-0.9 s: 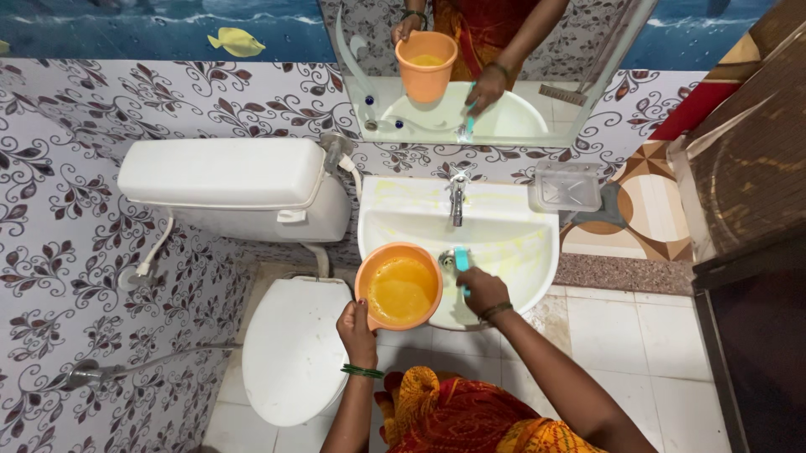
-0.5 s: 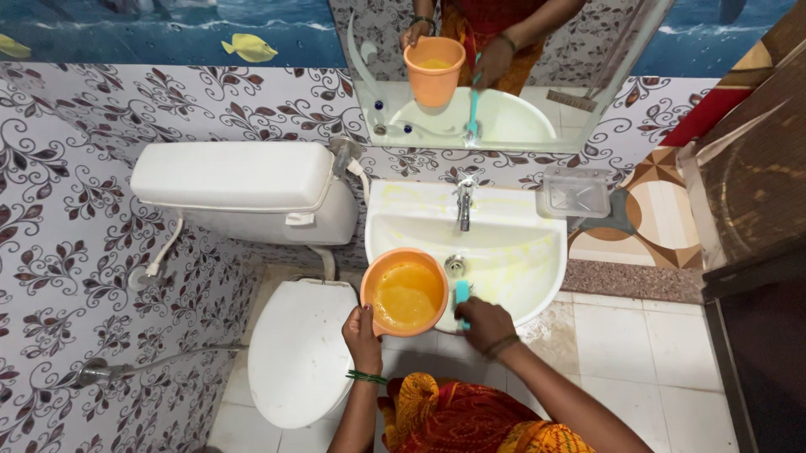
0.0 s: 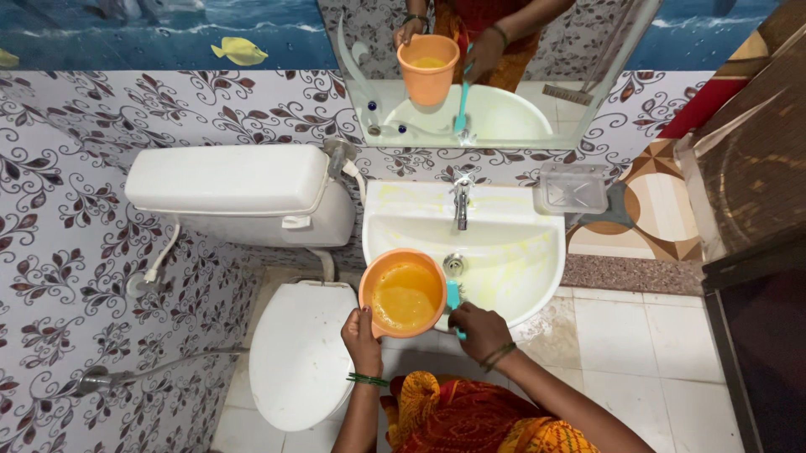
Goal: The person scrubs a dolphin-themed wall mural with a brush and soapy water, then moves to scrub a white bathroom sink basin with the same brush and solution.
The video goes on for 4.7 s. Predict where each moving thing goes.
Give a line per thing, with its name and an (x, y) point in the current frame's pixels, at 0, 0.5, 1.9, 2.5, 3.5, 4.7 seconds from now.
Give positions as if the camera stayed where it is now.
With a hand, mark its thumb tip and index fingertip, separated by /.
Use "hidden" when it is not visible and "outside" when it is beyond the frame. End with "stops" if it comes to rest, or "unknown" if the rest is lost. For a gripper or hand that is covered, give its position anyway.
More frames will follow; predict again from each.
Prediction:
turquoise scrub brush: (456, 307) (454, 310) (457, 290) (454, 308) (468, 295) (460, 310)
right hand: (466, 330)/(456, 324) (463, 335)/(454, 327) (466, 302)/(459, 299) (463, 312)/(456, 307) (477, 310)/(468, 308) (469, 332)/(463, 327)

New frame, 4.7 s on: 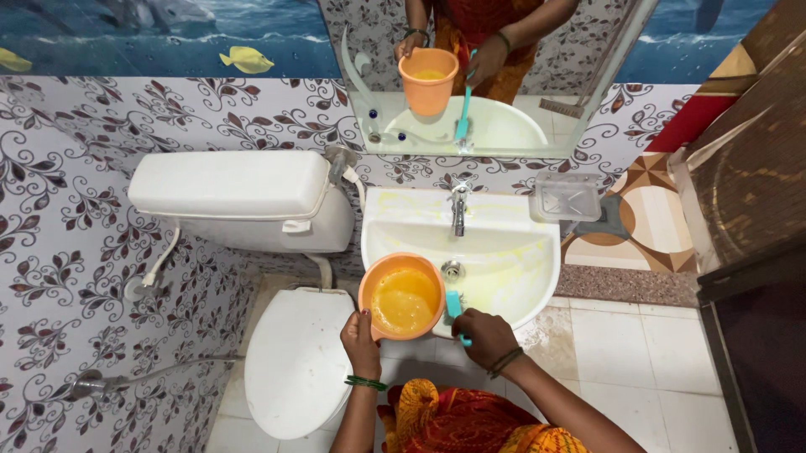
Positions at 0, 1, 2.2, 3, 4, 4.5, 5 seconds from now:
orange plastic mug: (402, 296) (402, 296) (422, 297) (373, 308) (385, 298) stops
turquoise scrub brush: (457, 315) (486, 309) (533, 269) (434, 306) (413, 265) (454, 326) (461, 321)
left hand: (363, 310)/(373, 326) (365, 308)/(368, 330) (386, 310)/(389, 331) (338, 332)/(347, 353) (350, 318)/(356, 337) (357, 315)/(361, 336) (356, 316)/(360, 337)
right hand: (466, 336)/(460, 331) (486, 331)/(480, 326) (539, 301)/(530, 298) (448, 306)/(444, 303) (430, 282)/(424, 275) (467, 337)/(457, 329) (477, 338)/(463, 337)

